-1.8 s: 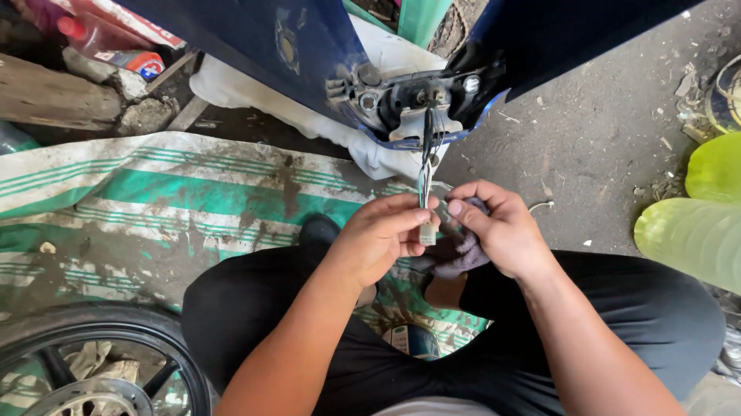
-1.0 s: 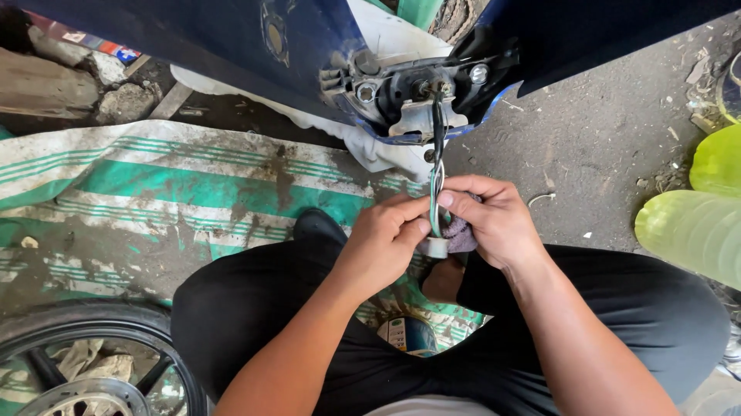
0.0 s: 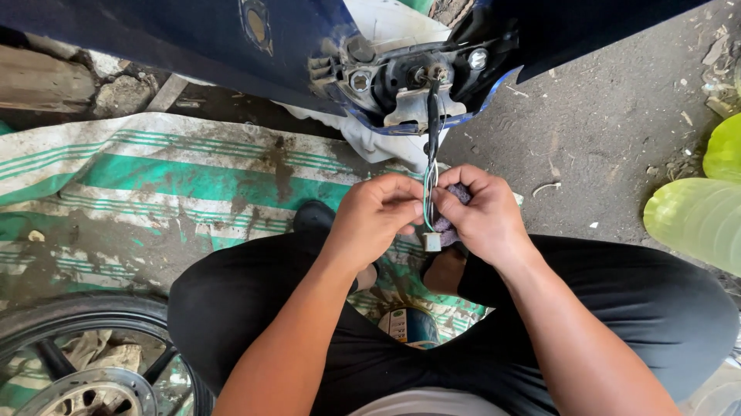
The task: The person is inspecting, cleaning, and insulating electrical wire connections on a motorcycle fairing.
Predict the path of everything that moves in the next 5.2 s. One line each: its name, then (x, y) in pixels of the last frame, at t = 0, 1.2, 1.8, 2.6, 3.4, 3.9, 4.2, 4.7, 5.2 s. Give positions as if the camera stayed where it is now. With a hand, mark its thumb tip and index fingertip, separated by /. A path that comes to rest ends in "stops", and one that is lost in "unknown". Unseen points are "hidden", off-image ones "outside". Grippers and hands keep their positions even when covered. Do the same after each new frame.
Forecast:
wire harness with black sleeve and white connector: (431, 173) (429, 171) (428, 169) (421, 146) (407, 163) (397, 154) (397, 158) (410, 157) (417, 164)
purple cleaning rag: (452, 220) (453, 224) (452, 235) (428, 230) (419, 246) (439, 199) (500, 96) (498, 133) (504, 137)
left hand: (415, 208)/(423, 197) (424, 201)/(423, 190) (416, 197)/(419, 186) (414, 172)/(417, 157) (403, 127)/(408, 135) (401, 121)/(411, 142) (415, 82)/(419, 115) (407, 108)/(417, 145) (412, 183)/(424, 195)
right hand: (431, 199)/(433, 194) (431, 223)/(434, 216) (437, 210)/(439, 210) (409, 215)/(413, 199) (400, 247)/(397, 239) (433, 149)/(438, 117) (429, 110)/(437, 58) (426, 98)/(422, 73) (432, 98)/(425, 74)

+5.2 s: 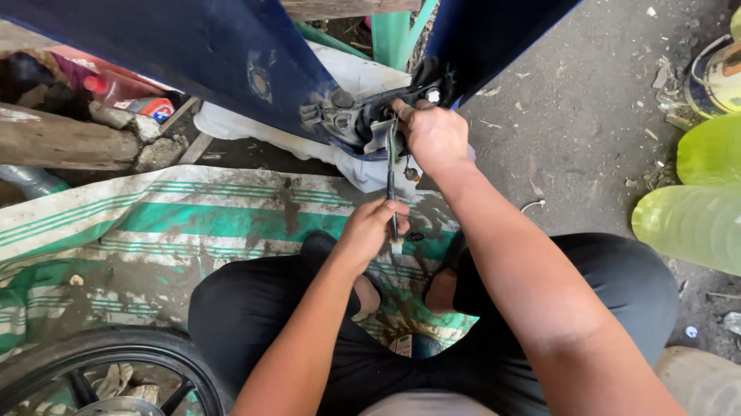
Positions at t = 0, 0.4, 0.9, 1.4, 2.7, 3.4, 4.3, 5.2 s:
wire harness with black sleeve and white connector: (391, 179) (385, 167) (390, 170) (379, 168) (389, 165) (396, 179) (400, 159) (399, 137)
purple cleaning rag: (469, 153) (467, 146) (466, 183) (464, 228) (450, 213) (396, 150) (427, 152) (402, 173)
left hand: (390, 197)/(402, 208) (381, 175)/(397, 176) (391, 189)/(401, 172) (460, 235)/(445, 201) (389, 185)/(389, 180) (400, 190)/(396, 183) (396, 179)/(399, 176) (394, 186)/(392, 184)
right hand: (403, 124)/(395, 105) (400, 126)/(392, 102) (406, 123)/(409, 78) (465, 219)/(469, 207) (550, 149)/(499, 141) (423, 122)/(395, 115) (427, 159)/(413, 144) (401, 160)/(392, 160)

